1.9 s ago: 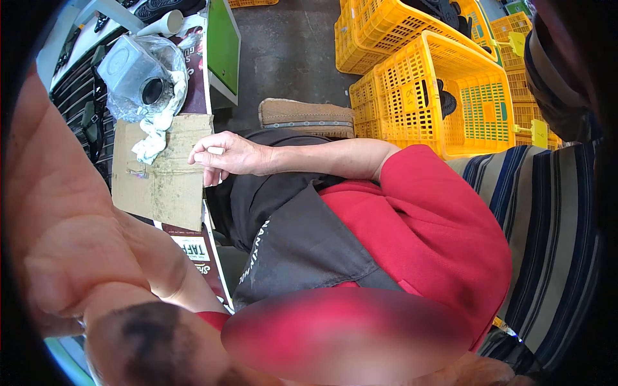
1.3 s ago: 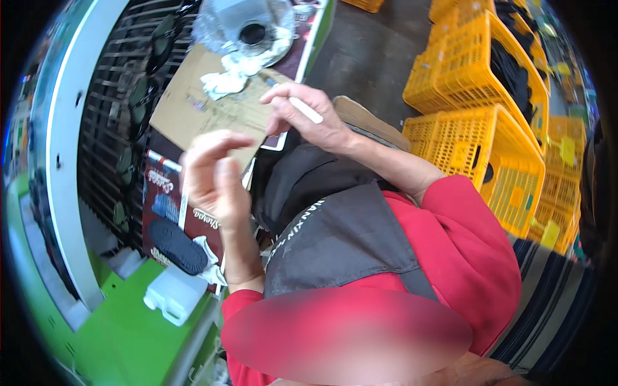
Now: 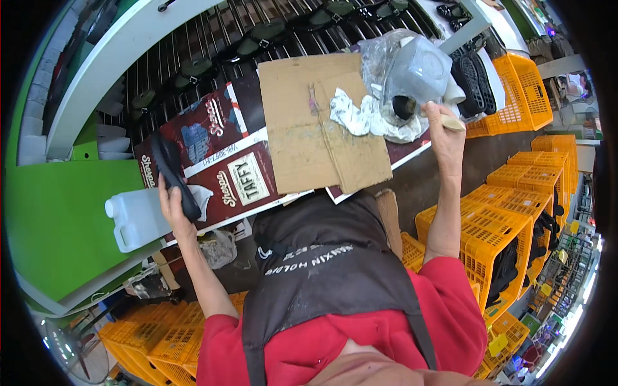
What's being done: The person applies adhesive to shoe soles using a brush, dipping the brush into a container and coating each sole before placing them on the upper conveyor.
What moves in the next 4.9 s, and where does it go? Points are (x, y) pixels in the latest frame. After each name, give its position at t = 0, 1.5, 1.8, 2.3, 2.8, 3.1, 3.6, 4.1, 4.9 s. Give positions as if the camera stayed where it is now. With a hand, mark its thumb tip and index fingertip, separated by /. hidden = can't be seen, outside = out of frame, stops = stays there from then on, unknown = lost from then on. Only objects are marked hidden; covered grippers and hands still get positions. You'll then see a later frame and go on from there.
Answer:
wooden-handled glue brush: (439, 118) (428, 149) (398, 149) (367, 154) (345, 186) (337, 184) (338, 184) (393, 142) (312, 182)
black rubber shoe sole: (174, 176) (332, 145) (342, 152) (342, 158) (318, 142) (321, 156) (326, 195) (311, 136) (303, 151)
left hand: (175, 187)/(164, 173) (302, 144)/(338, 141) (305, 146)/(348, 150) (305, 147)/(347, 153) (279, 126)/(326, 129) (285, 121)/(329, 135) (323, 141)/(344, 180) (285, 131)/(313, 130) (342, 158)/(315, 120)
right hand: (428, 104)/(424, 108) (430, 152)/(428, 144) (410, 152)/(400, 144) (370, 156)/(361, 149) (346, 186)/(335, 180) (340, 188)/(327, 184) (351, 194)/(334, 191) (406, 156)/(393, 148) (302, 189)/(301, 175)

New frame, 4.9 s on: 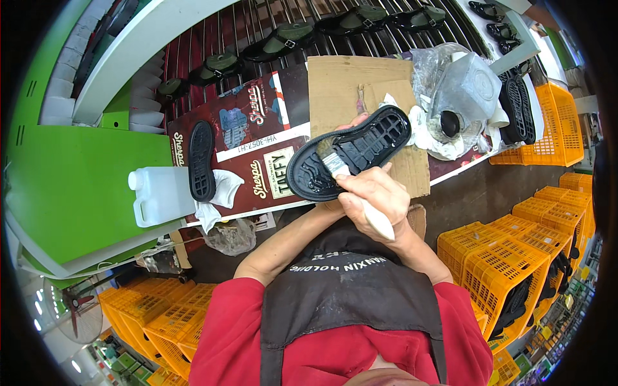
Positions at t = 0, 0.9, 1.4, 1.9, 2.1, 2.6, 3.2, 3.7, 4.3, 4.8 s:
wooden-handled glue brush: (353, 187) (382, 172) (405, 155) (425, 143) (426, 142) (405, 161) (404, 180) (419, 151) (413, 177) (392, 198)
black rubber shoe sole: (350, 152) (354, 188) (346, 175) (342, 178) (338, 176) (337, 154) (307, 125) (277, 160) (318, 180) (320, 167)
left hand: (386, 166)/(362, 122) (334, 215)/(374, 198) (319, 137)/(369, 168) (316, 135)/(366, 165) (315, 144)/(355, 159) (332, 164)/(328, 120) (309, 147)/(290, 109) (337, 180)/(308, 118) (333, 163)/(315, 151) (318, 143)/(313, 141)
right hand: (342, 193)/(344, 178) (387, 182)/(374, 174) (412, 164)/(404, 156) (426, 153)/(419, 148) (422, 145)/(418, 142) (399, 160)/(398, 165) (391, 179)/(395, 180) (409, 154)/(411, 153) (399, 183)/(400, 173) (378, 214)/(383, 196)

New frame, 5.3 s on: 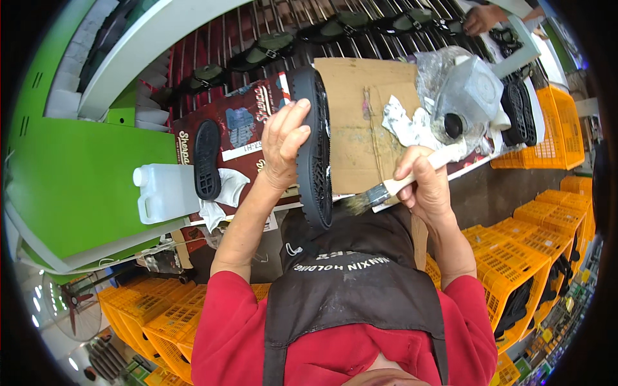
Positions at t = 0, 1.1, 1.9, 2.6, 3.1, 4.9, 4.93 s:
wooden-handled glue brush: (404, 180) (426, 141) (473, 142) (476, 143) (468, 163) (401, 182) (400, 181)
black rubber shoe sole: (314, 147) outside stops
black rubber shoe sole: (207, 159) (207, 159) (210, 139) (300, 117) (371, 130) (382, 159) (382, 162)
left hand: (313, 133)/(305, 128) outside (212, 152)/(179, 132) (287, 121)/(304, 113) (340, 125)/(382, 124) (366, 131)/(391, 144) (368, 134)/(392, 149)
right hand: (415, 161)/(396, 177) (449, 122)/(434, 137) (475, 132)/(467, 138) (471, 136)/(469, 139) (468, 160)/(466, 155) (407, 181)/(394, 176) (407, 180)/(394, 176)

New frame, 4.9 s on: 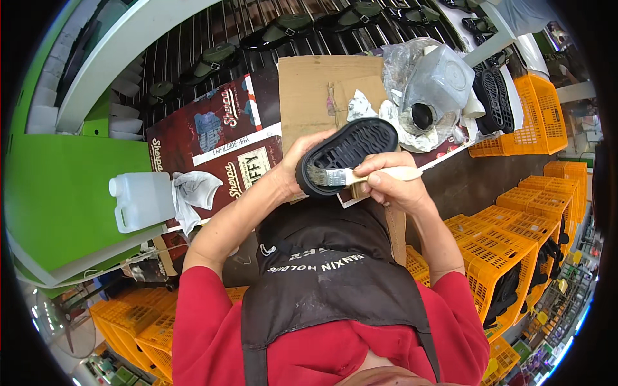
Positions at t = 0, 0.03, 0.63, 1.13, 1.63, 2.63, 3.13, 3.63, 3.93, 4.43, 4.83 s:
wooden-handled glue brush: (364, 176) (363, 175) (363, 175) (429, 130) (377, 150) (352, 137) (364, 141) (387, 127) (384, 125) (373, 144) (376, 135)
black rubber shoe sole: (346, 154) (347, 157) (346, 197) (329, 110) (323, 137) (344, 170) (312, 167) (312, 161) (318, 159) (312, 138) (291, 132)
left hand: (328, 127)/(355, 139) (331, 130)/(357, 143) (341, 173)/(351, 189) (327, 142)/(332, 106) (363, 153)/(338, 105) (344, 208)/(361, 179) (295, 139)/(328, 158) (286, 135)/(321, 146) (303, 144)/(323, 135) (314, 164)/(303, 119) (303, 160)/(296, 125)
right hand: (370, 174)/(358, 171) (370, 173)/(358, 170) (370, 184)/(357, 181) (435, 143)/(424, 135) (370, 156)/(377, 141) (354, 146)/(343, 140) (372, 154)/(359, 146) (388, 128)/(382, 125) (387, 124)/(381, 120) (381, 140)/(372, 134) (379, 139)/(371, 135)

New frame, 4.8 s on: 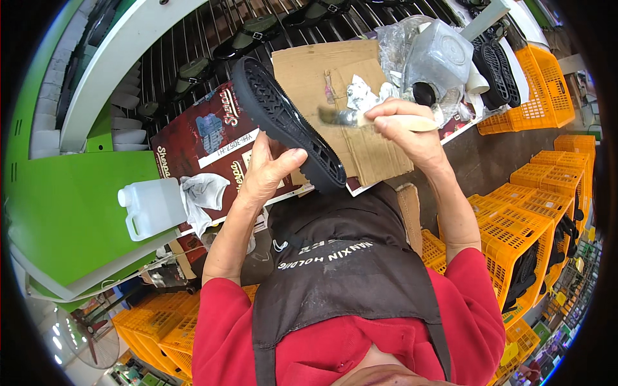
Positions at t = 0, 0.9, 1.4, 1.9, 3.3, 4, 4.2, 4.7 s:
wooden-handled glue brush: (375, 120) (378, 139) (378, 129) (379, 142) (396, 90) (348, 147) (355, 167) (382, 135)
black rubber shoe sole: (287, 125) (256, 131) (270, 180) (307, 172) (264, 129) (313, 149) (297, 143) outside
left hand: (302, 152)/(293, 118) (298, 165)/(268, 108) (316, 175)/(281, 122) (297, 146)/(293, 145) (296, 160)/(281, 110) (280, 143)/(313, 144) (264, 144)/(301, 141) outside
right hand: (378, 124)/(370, 120) (386, 132)/(376, 129) (380, 129)/(372, 126) (370, 141)/(369, 147) (391, 89)/(389, 89) (345, 159)/(340, 152) (358, 182)/(351, 166) (387, 135)/(379, 130)

